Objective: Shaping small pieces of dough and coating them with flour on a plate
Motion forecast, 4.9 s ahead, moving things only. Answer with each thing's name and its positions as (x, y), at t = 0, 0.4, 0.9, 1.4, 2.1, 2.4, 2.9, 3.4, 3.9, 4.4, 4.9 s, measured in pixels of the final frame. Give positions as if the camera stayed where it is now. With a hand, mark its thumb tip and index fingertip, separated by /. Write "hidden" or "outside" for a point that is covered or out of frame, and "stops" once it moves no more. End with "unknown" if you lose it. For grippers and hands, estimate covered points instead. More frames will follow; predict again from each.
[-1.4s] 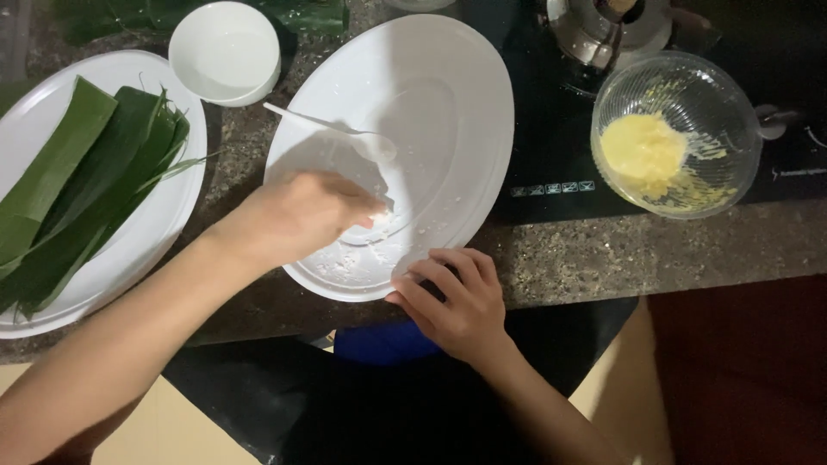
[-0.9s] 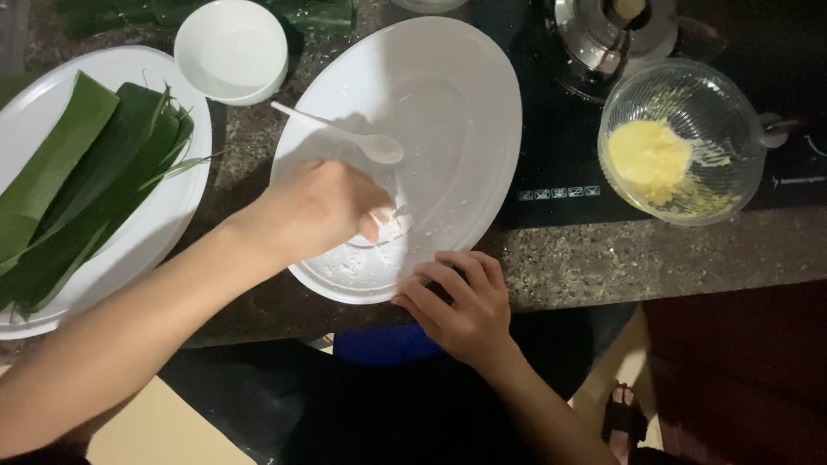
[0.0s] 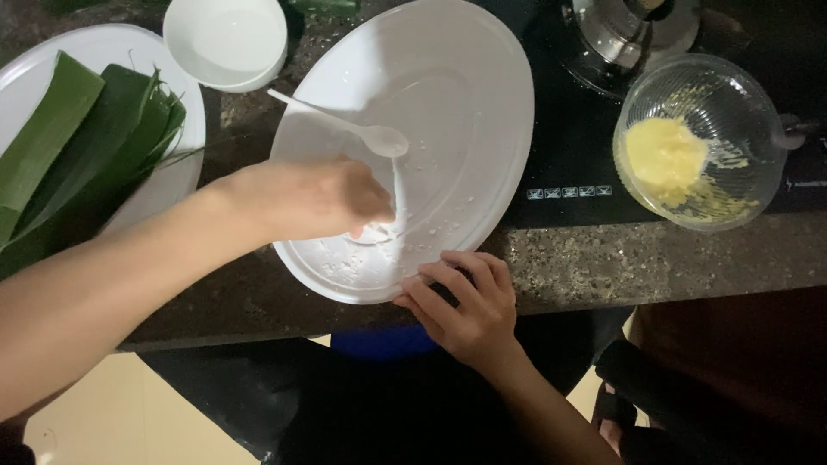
small floured white dough piece: (379, 229) (385, 229) (375, 232) (381, 227) (372, 240) (375, 238) (373, 235) (364, 229) (360, 231) (351, 231) (364, 233)
left hand: (370, 214)/(362, 208) (385, 257)/(380, 229) (379, 216)/(390, 231) (402, 233)/(394, 208) (397, 267)/(389, 223) (395, 252)/(399, 227) (386, 241)/(398, 223) (354, 270)/(363, 195) (345, 257)/(349, 217) (326, 214)/(324, 211) (346, 234)/(351, 234)

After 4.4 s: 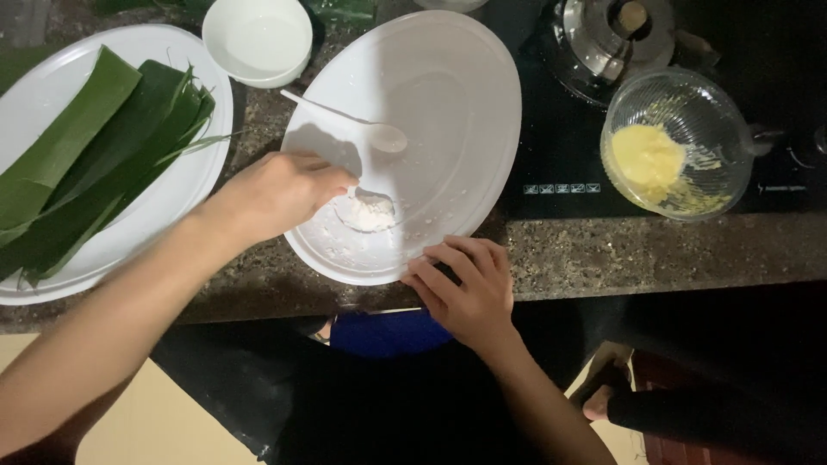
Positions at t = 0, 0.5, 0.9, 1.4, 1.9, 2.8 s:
small floured white dough piece: (367, 212) (381, 209) (377, 219) (385, 212) (387, 218) (385, 210)
left hand: (345, 194)/(343, 193) (364, 210)/(370, 210) (369, 225)/(388, 210) (404, 224)/(393, 204) (396, 226)/(409, 205) (381, 215)/(385, 223)

